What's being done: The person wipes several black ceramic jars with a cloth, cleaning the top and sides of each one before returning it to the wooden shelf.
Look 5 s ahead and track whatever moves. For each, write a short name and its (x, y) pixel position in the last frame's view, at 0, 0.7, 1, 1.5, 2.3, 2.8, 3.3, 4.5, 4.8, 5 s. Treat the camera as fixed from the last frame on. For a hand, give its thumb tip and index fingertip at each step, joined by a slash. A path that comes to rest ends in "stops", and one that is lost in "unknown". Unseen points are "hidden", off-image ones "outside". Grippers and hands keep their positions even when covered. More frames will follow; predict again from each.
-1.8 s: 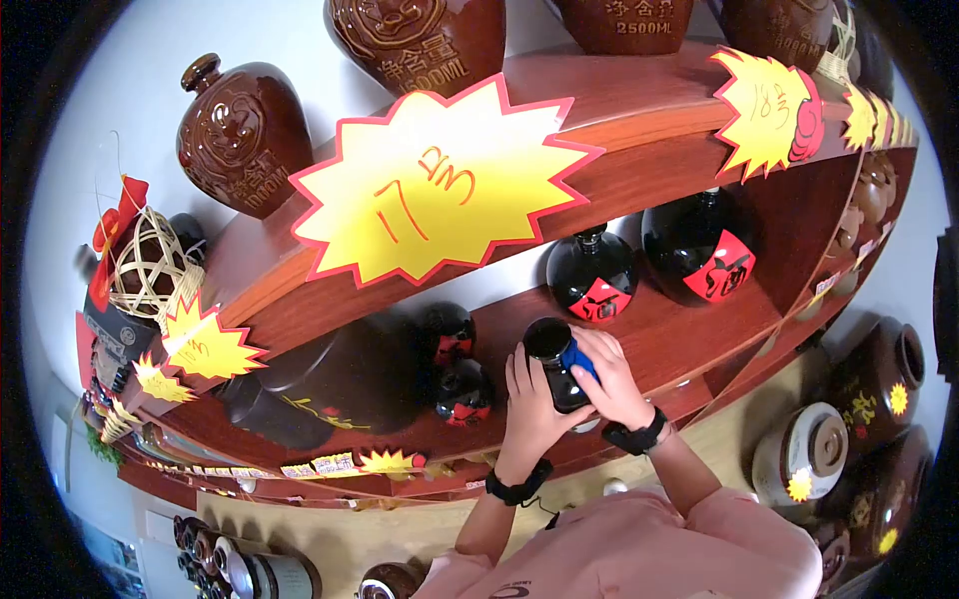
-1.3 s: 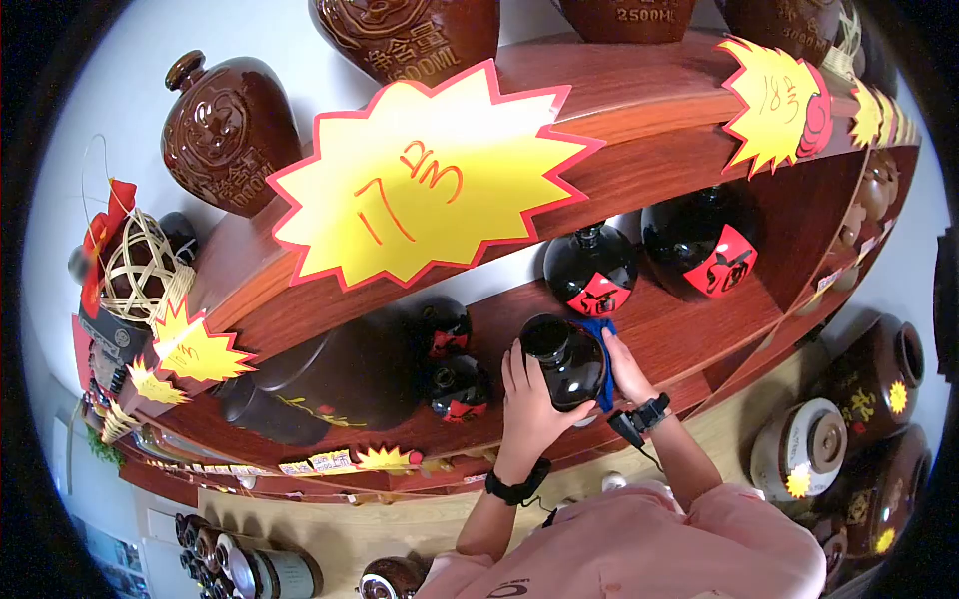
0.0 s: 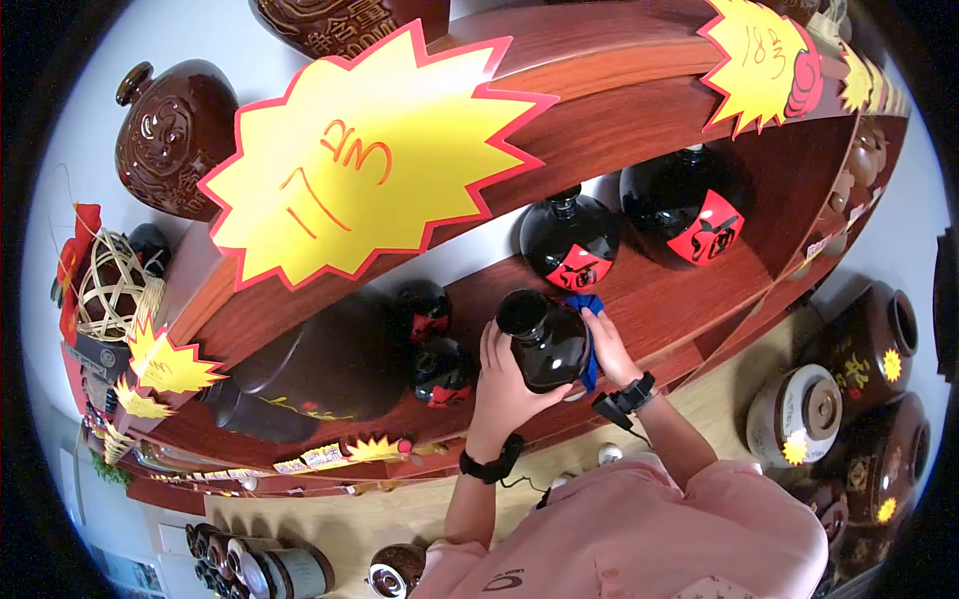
blue cloth: (587, 329) (594, 324) (559, 326) (587, 312) (592, 316) (557, 292) (585, 320) (563, 292) (581, 315) (579, 315)
right hand: (587, 309)/(574, 311) (594, 325)/(585, 311) (555, 343)/(555, 306) (586, 306)/(571, 304) (589, 330)/(583, 311) (560, 306)/(551, 293) (588, 311)/(585, 327) (567, 298)/(554, 293) (584, 306)/(568, 317) (583, 306)/(569, 317)

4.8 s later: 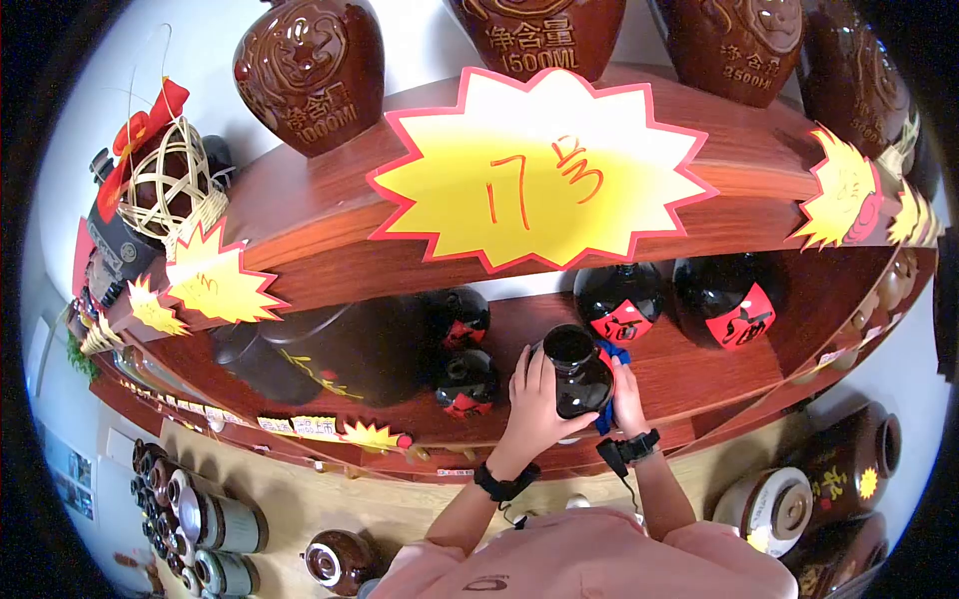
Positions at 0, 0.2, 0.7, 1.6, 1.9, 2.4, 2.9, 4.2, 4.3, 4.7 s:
right hand: (617, 357)/(598, 364) (618, 357)/(600, 364) (593, 362)/(592, 340) (615, 361)/(601, 364) (589, 371)/(589, 352) (612, 360)/(598, 367) (612, 360)/(600, 371) (612, 364)/(602, 371) (611, 364)/(601, 369) (598, 372)/(597, 353)

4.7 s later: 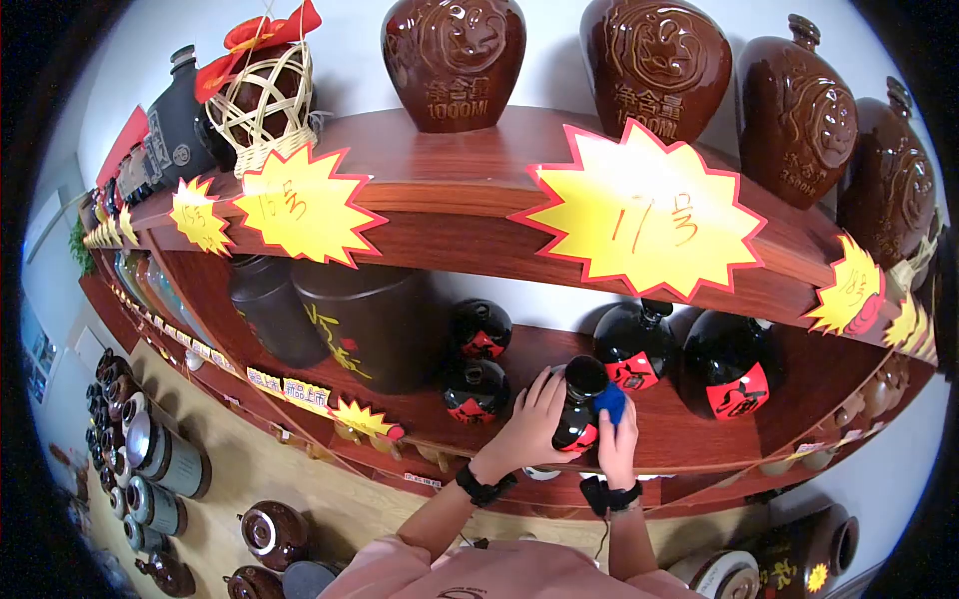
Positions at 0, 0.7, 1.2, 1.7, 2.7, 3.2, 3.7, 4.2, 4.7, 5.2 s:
left hand: (576, 451)/(564, 376) (579, 452)/(563, 378) (577, 451)/(565, 378) (585, 453)/(559, 380) (580, 442)/(566, 372) (582, 441)/(564, 372) (599, 438)/(559, 377) (581, 442)/(561, 374) (580, 442)/(559, 372) (593, 439)/(558, 373)
right hand: (607, 408)/(609, 391) (616, 407)/(604, 405) (603, 399)/(603, 381) (614, 407)/(600, 409) (598, 408)/(604, 384) (615, 404)/(601, 401) (614, 406)/(602, 414) (602, 414)/(613, 391) (616, 399)/(606, 411) (612, 410)/(603, 423)

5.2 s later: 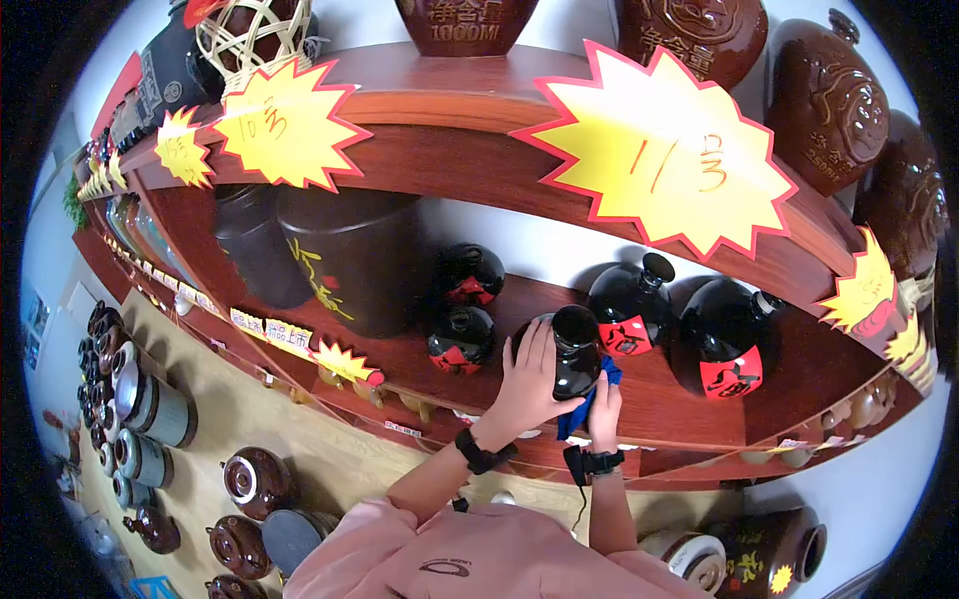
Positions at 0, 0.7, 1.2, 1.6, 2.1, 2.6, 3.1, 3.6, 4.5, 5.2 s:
black ceramic jar: (572, 356) (569, 357) (573, 356) (572, 357) (573, 357) (574, 357) (575, 355) (556, 366) (567, 358) (569, 377)
blue cloth: (601, 383) (599, 364) (610, 357) (611, 373) (613, 349) (607, 370) (608, 369) (562, 329) (624, 391) (604, 406)
left hand: (580, 402)/(550, 327) (570, 401)/(561, 323) (572, 401)/(561, 325) (570, 402)/(560, 322) (569, 400)/(564, 325) (572, 405)/(556, 330) (574, 406)/(555, 328) (562, 404)/(557, 332) (592, 361)/(585, 325) (584, 368)/(578, 334)
right hand: (602, 373)/(591, 386) (590, 372)/(601, 348) (615, 352)/(599, 349) (609, 376)/(599, 366) (610, 352)/(599, 345) (612, 364)/(588, 370) (615, 364)/(596, 356) (562, 346)/(569, 308) (640, 388)/(635, 384) (625, 400)/(611, 388)

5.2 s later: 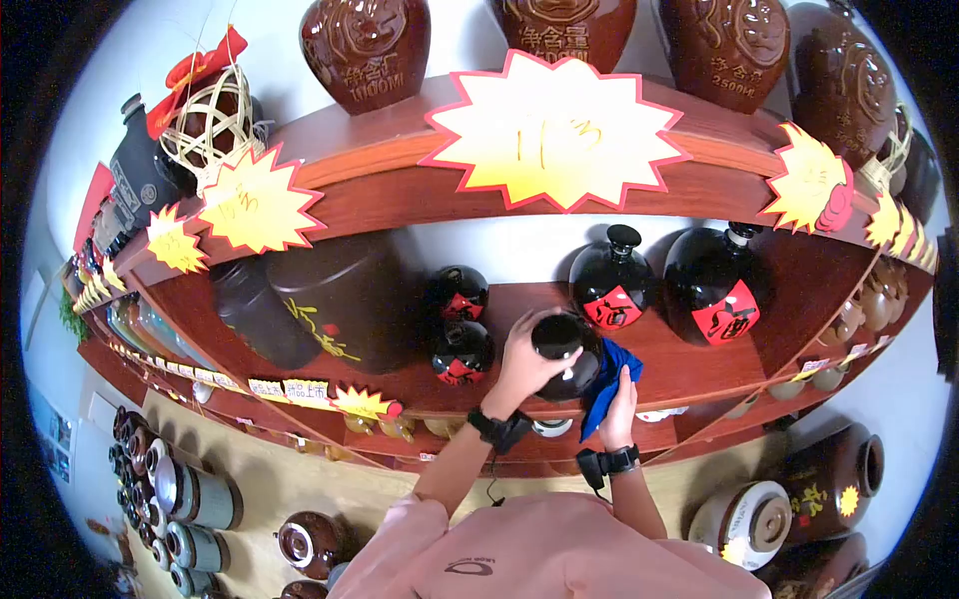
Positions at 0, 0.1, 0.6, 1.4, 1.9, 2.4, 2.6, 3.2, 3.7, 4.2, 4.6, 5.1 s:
black ceramic jar: (563, 358) (565, 365) (571, 388) (574, 397) (573, 411) (591, 426) (603, 417) (590, 351) (578, 358) (595, 417) (593, 414) (563, 402)
blue cloth: (611, 379) (614, 380) (615, 387) (607, 442) (616, 381) (613, 360) (610, 380) (602, 430) (627, 364) (610, 362) (614, 394) (618, 431)
left hand: (575, 347)/(560, 317) (578, 363)/(565, 336) (574, 396)/(552, 381) (572, 406)/(541, 387) (586, 422)/(568, 407) (583, 435)/(568, 405) (576, 408)/(558, 374) (592, 364)/(567, 343) (598, 373)/(584, 357) (603, 446)/(600, 426) (601, 444)/(595, 427) (570, 421)/(549, 407)
right hand: (628, 368)/(614, 361) (630, 365)/(612, 354) (628, 373)/(598, 358) (618, 397)/(587, 392) (612, 409)/(610, 366) (618, 356)/(583, 362) (600, 359)/(570, 370) (632, 376)/(598, 366) (613, 393)/(625, 346) (625, 367)/(598, 362) (601, 399)/(580, 380) (637, 397)/(609, 389)

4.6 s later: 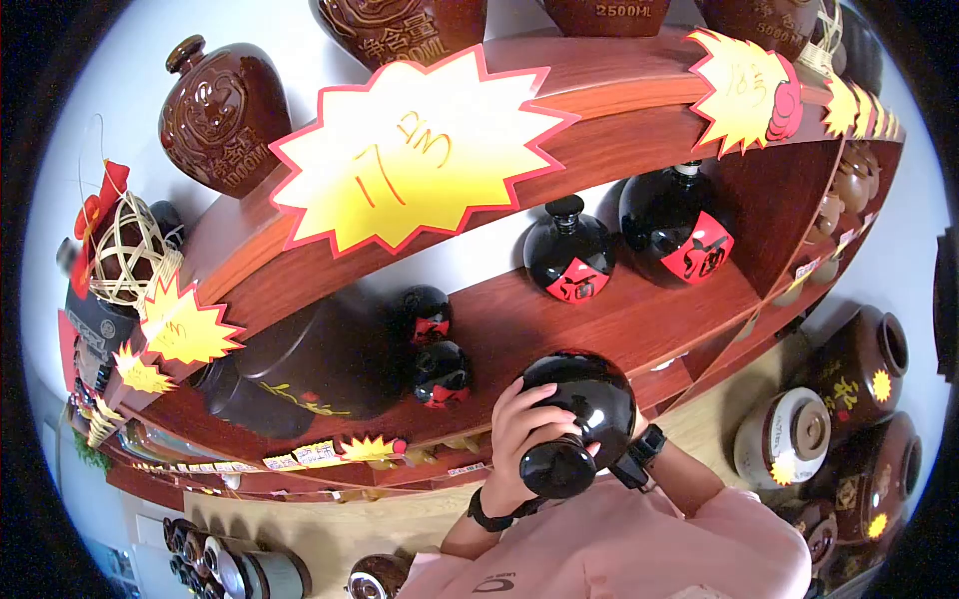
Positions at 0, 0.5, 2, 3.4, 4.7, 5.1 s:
black ceramic jar: (574, 415) (539, 411) (614, 453) (540, 361) (515, 321) (501, 298)
blue cloth: (601, 373) (618, 407) (571, 385) (607, 399) (655, 324) (653, 323)
left hand: (593, 441)/(577, 429) (553, 428)/(526, 421) (620, 489)/(629, 471) (557, 360)/(528, 332) (526, 298)/(489, 283) (507, 269)/(469, 264)
right hand: (589, 383)/(562, 370) (627, 367)/(596, 367) (570, 386)/(566, 405) (620, 362)/(590, 367) (660, 307)/(656, 302) (658, 306)/(653, 302)

